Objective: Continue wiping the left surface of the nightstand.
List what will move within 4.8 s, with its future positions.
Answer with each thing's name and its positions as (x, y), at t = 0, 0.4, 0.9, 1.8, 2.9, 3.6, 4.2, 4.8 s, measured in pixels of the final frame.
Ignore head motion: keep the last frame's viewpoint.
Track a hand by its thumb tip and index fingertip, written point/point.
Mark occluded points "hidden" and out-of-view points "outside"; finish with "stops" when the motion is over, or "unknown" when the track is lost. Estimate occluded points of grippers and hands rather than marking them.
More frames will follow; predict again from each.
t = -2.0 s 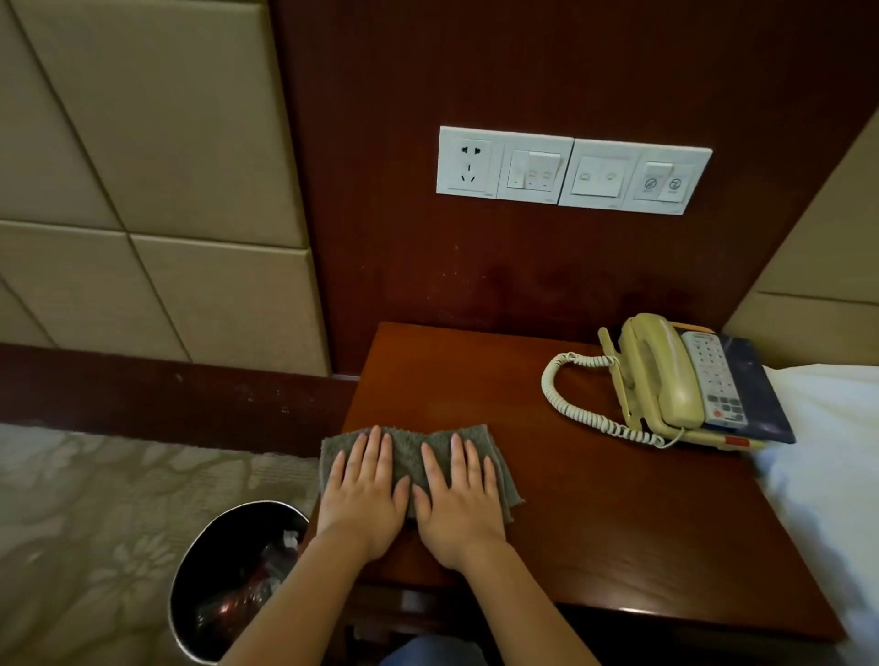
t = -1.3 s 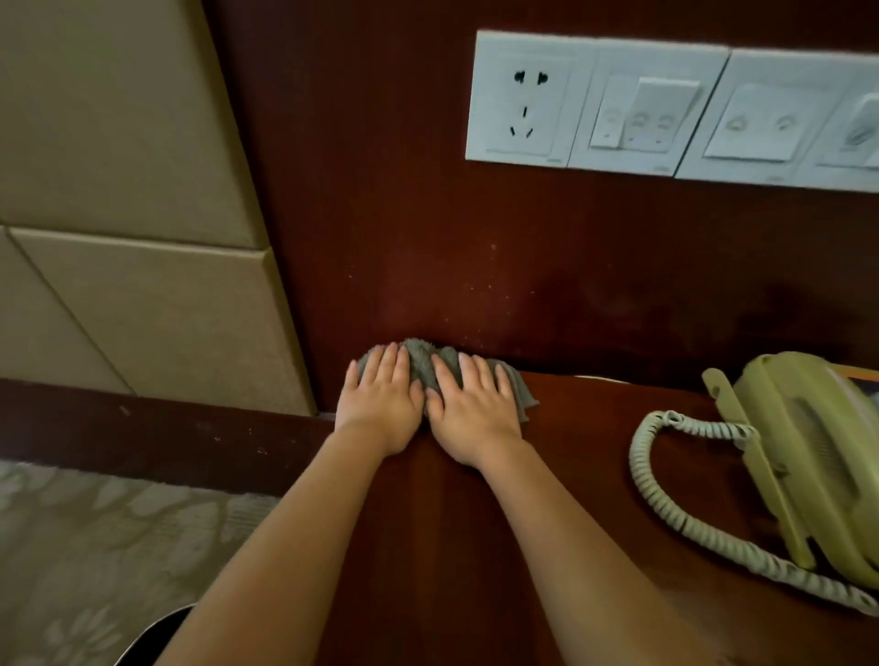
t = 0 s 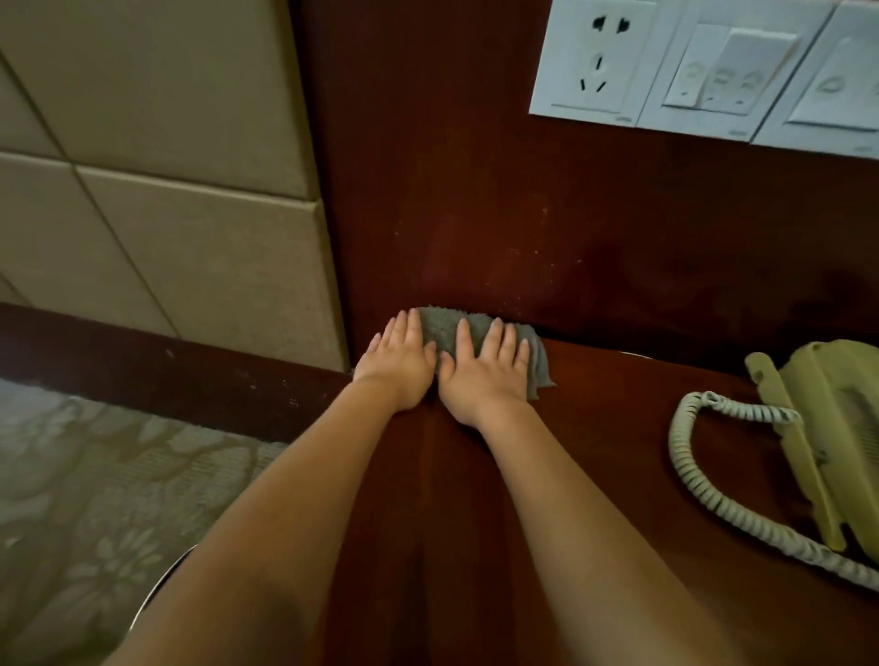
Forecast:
gray cleaning rag: (474, 347) (446, 398) (396, 595) outside outside outside outside outside
left hand: (432, 341)/(411, 310) (394, 400)/(392, 408) (309, 625)/(326, 625) outside outside outside/(336, 657) outside outside
right hand: (446, 350)/(468, 317) (405, 411)/(427, 364) (320, 654)/(357, 550) outside outside outside/(388, 624) outside outside/(384, 648)

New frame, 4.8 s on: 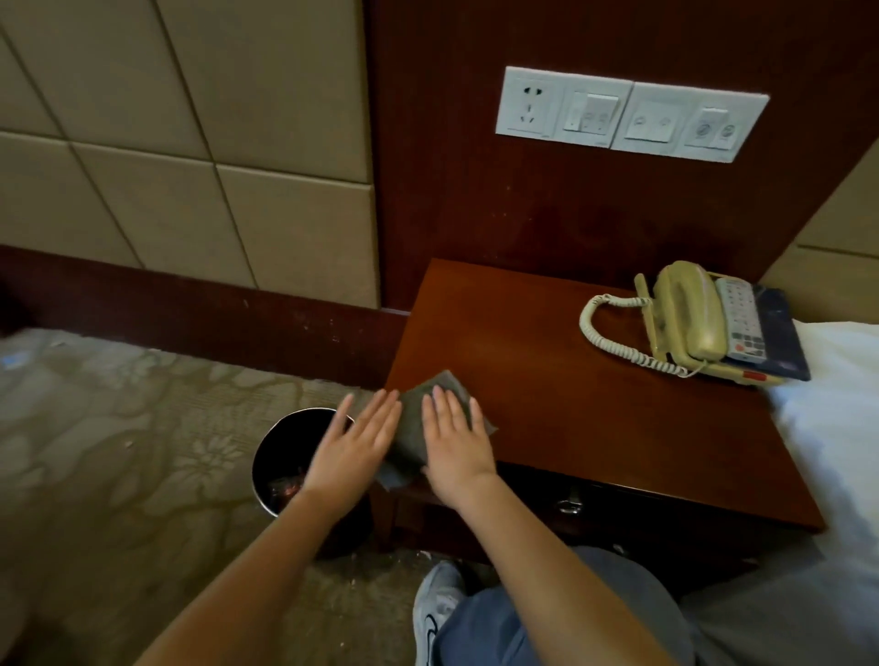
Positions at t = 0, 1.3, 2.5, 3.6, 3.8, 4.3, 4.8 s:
gray cleaning rag: (412, 428) (499, 450) (480, 446) (745, 472) (762, 467) (585, 428) (419, 400)
left hand: (364, 469)/(381, 411) (503, 428)/(507, 463) (523, 515)/(497, 438) (795, 542)/(844, 496) (843, 539)/(872, 489) (637, 425)/(608, 368) (447, 361)/(425, 327)
right hand: (425, 455)/(427, 386) (595, 429)/(593, 393) (733, 460)/(721, 412) (863, 476)/outside (876, 494)/outside (659, 432)/(647, 398) (461, 389)/(454, 352)

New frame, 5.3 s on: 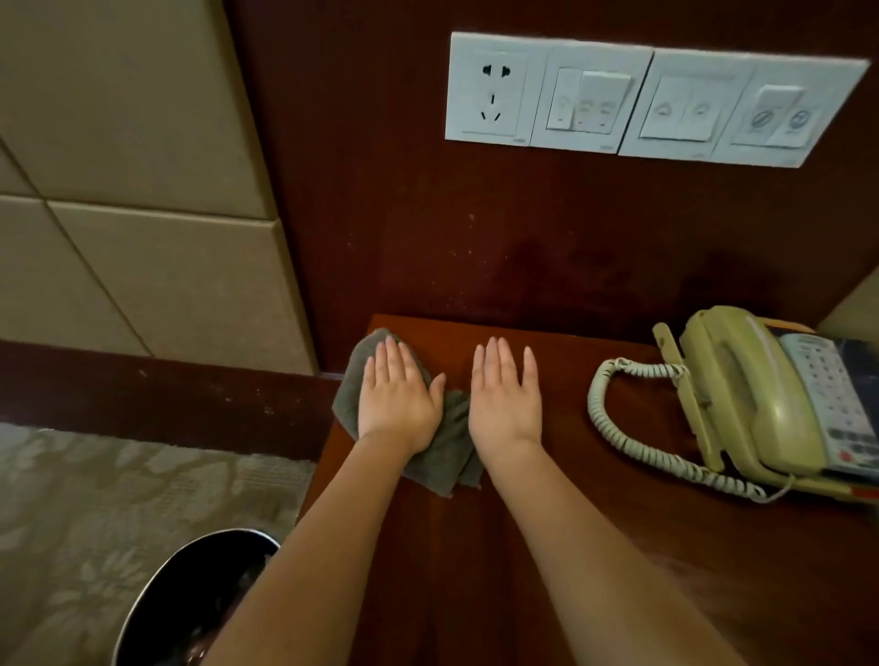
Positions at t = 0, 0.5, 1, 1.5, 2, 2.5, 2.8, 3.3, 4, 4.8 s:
gray cleaning rag: (409, 415) (439, 363) (410, 440) (404, 604) (462, 517) (453, 361) (435, 345) (382, 438) (358, 644) (717, 637)
left hand: (439, 370)/(398, 335) (434, 315)/(418, 302) (450, 419)/(409, 379) (491, 596)/(422, 528) (467, 501)/(425, 440) (459, 355)/(419, 325) (415, 322)/(380, 300) (346, 422)/(362, 453) (337, 649)/(274, 585) (717, 466)/(686, 438)
right hand: (474, 382)/(481, 333) (487, 336)/(475, 307) (460, 437)/(462, 396) (504, 621)/(519, 536) (497, 527)/(537, 470) (481, 358)/(504, 331) (436, 342)/(462, 317) (373, 434)/(398, 388) outside/(415, 573) outside

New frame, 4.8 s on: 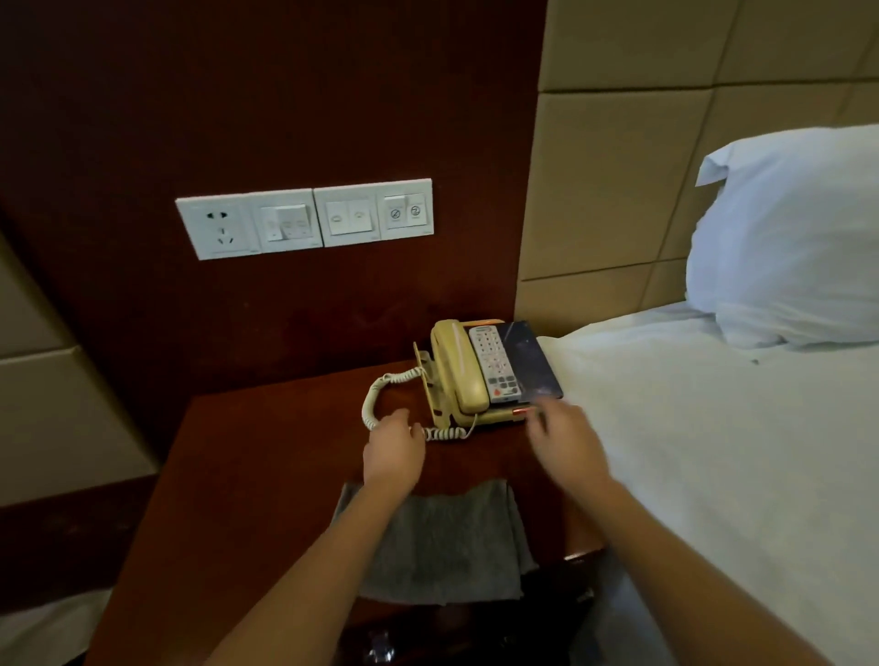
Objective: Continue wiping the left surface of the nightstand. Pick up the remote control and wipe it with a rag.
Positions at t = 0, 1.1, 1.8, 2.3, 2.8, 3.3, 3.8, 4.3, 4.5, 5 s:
gray cleaning rag: (439, 544) (439, 544) (439, 544) (439, 544) (439, 544) (439, 544) (439, 544) (439, 544) (439, 544) (410, 525)
yellowish corded telephone with dark blue booklet: (483, 373) (479, 381) (309, 396) (131, 432) (116, 434) (203, 418) (228, 416) (217, 418) stops
light gray remote control: (494, 363) (485, 369) (313, 382) (133, 418) (115, 422) (207, 407) (233, 405) (227, 402) (227, 392) (255, 399)
left hand: (415, 422)/(408, 412) (411, 393)/(416, 398) (240, 413)/(249, 415) (34, 471)/(50, 460) (18, 483)/(34, 464) (124, 451)/(131, 437) (152, 446)/(160, 432) (186, 389)/(175, 394) (236, 400)/(217, 406) (284, 420)/(224, 416)
right hand: (528, 408)/(528, 404) (520, 390)/(530, 380) (354, 396)/(364, 377) (184, 426)/(209, 403) (168, 427)/(196, 402) (249, 417)/(267, 393) (277, 415)/(285, 397) (310, 436)/(324, 423) (382, 485)/(381, 461) (391, 474)/(391, 476)

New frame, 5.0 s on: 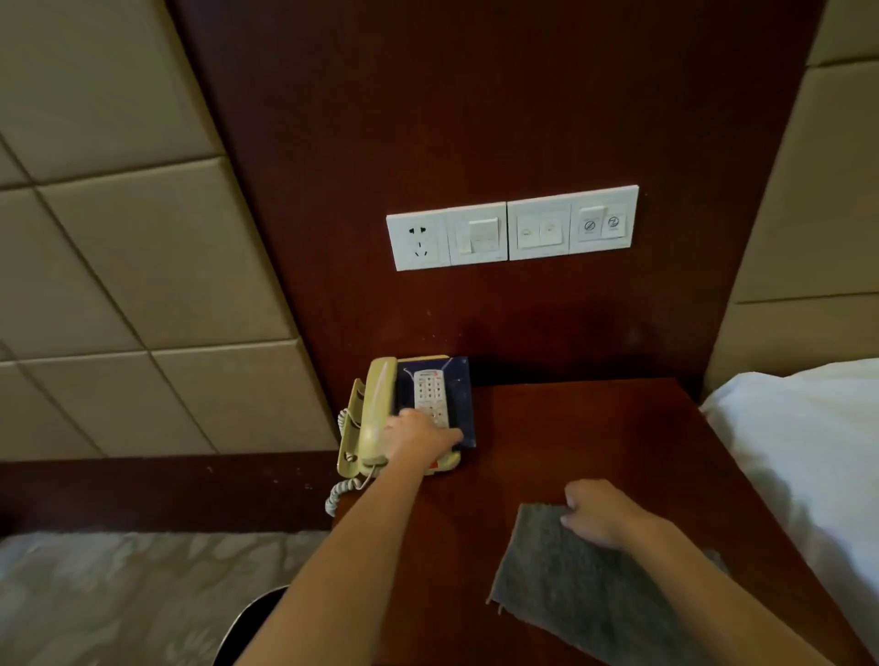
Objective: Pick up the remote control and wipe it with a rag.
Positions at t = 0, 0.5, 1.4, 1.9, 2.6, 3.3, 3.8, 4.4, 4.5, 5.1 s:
gray cleaning rag: (597, 579) (657, 391) hidden hidden hidden hidden hidden hidden hidden hidden
light gray remote control: (431, 405) (522, 314) hidden hidden hidden hidden hidden hidden hidden hidden
left hand: (459, 432)/(405, 418) (542, 379)/(497, 343) unknown
right hand: (569, 511)/(572, 516) (660, 282)/(657, 286) unknown

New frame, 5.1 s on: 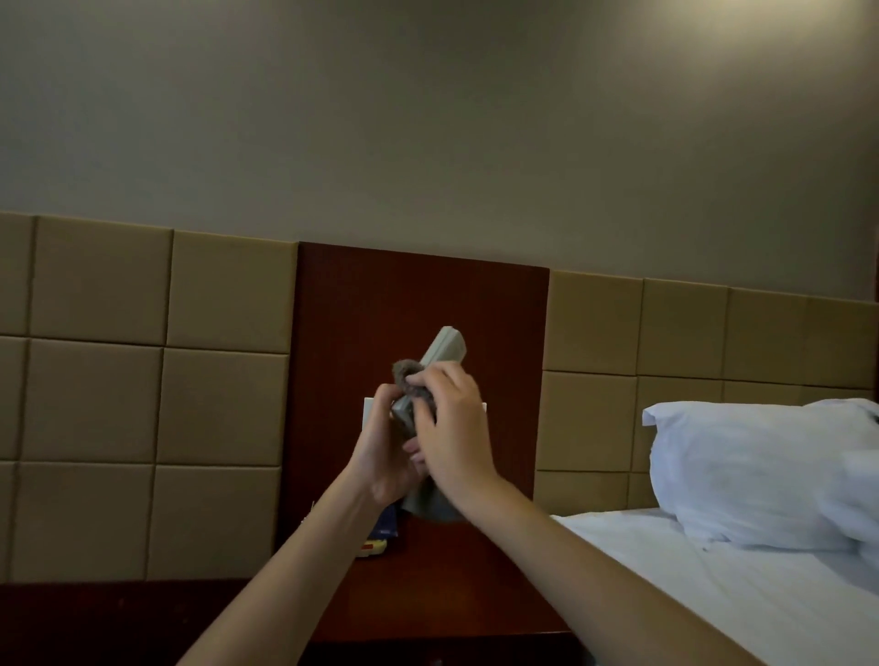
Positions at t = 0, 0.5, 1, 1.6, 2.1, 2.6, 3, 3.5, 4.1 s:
gray cleaning rag: (426, 453) (469, 451) (482, 446) (477, 488) (490, 478) (427, 548) (478, 465) (411, 482) (433, 472)
light gray remote control: (433, 369) (447, 389) (442, 414) (417, 388) (428, 389) (406, 379) (449, 381) (414, 366) (428, 387)
left hand: (417, 388)/(453, 401) (438, 396)/(466, 425) (432, 407)/(466, 452) (402, 388)/(448, 415) (423, 380)/(454, 398) (392, 369)/(432, 390) (437, 377)/(473, 385) (395, 362)/(434, 373) (419, 389)/(442, 392)
right hand: (414, 390)/(403, 376) (442, 394)/(434, 382) (456, 363)/(442, 347) (438, 395)/(415, 382) (455, 386)/(438, 363) (425, 442)/(406, 421) (468, 371)/(456, 351) (419, 410)/(399, 387) (427, 412)/(411, 385)

